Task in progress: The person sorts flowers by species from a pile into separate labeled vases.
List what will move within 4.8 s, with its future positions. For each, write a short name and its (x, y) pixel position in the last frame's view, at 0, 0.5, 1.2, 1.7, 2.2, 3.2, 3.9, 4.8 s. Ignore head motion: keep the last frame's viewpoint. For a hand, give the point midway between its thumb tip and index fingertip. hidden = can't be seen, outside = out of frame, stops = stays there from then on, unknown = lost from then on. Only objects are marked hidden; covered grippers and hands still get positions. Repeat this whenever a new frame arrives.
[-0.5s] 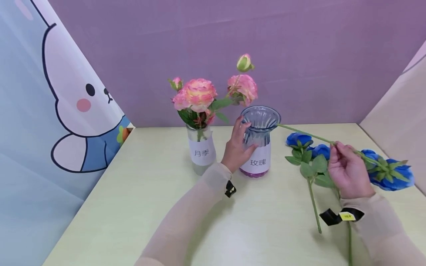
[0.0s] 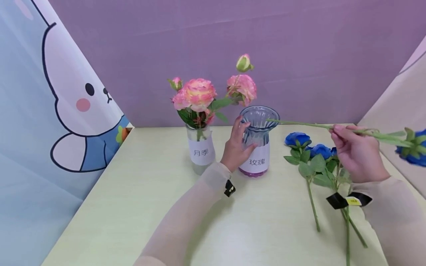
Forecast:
blue rose: hidden (384, 97) (312, 66) (292, 73) (283, 74) (271, 97) stops

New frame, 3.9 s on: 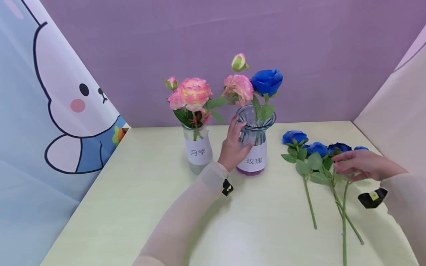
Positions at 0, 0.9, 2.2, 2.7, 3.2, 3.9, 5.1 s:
blue rose: (301, 163) (302, 163) (336, 149) (354, 164) (365, 152) (381, 136) (373, 102)
left hand: (249, 133) (248, 133) (249, 133) (248, 133) (249, 133) (255, 132) (259, 133)
right hand: (331, 162) (305, 188) (305, 162) (313, 153) unknown

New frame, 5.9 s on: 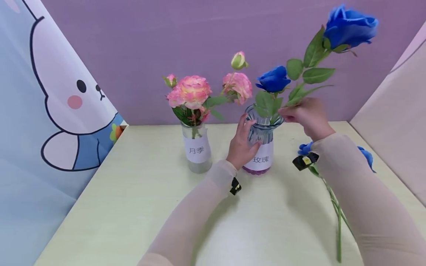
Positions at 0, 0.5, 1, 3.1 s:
blue rose: (314, 65) (302, 81) (275, 116) (275, 116)
blue rose: (315, 170) (315, 170) (315, 170) (317, 156)
right hand: (280, 108) (269, 109) unknown

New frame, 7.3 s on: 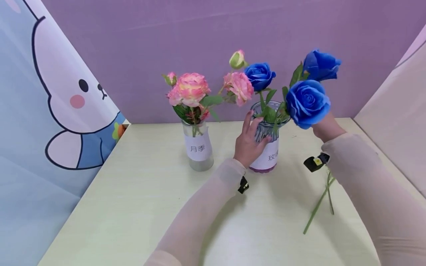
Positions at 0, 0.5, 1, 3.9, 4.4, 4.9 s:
dark blue rose: hidden hidden hidden hidden (381, 147) (391, 134)

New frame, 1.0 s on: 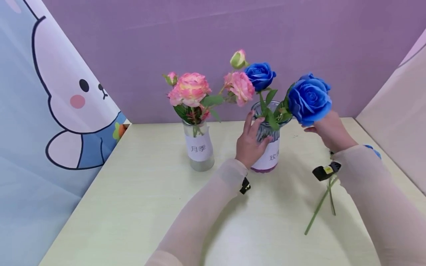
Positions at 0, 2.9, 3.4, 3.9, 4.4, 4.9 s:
dark blue rose: hidden hidden (383, 148) (394, 134) (405, 103) (372, 77)

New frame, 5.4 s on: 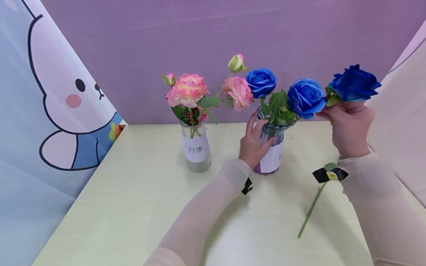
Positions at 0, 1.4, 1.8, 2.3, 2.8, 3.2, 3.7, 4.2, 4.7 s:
dark blue rose: (339, 95) (338, 98) (320, 101) (319, 104) (332, 104) (322, 99) (308, 101) (317, 100) (319, 97)
right hand: (325, 97) (322, 103) (304, 107) (301, 108) (313, 106) (308, 108) (293, 105) (304, 104) (306, 101)

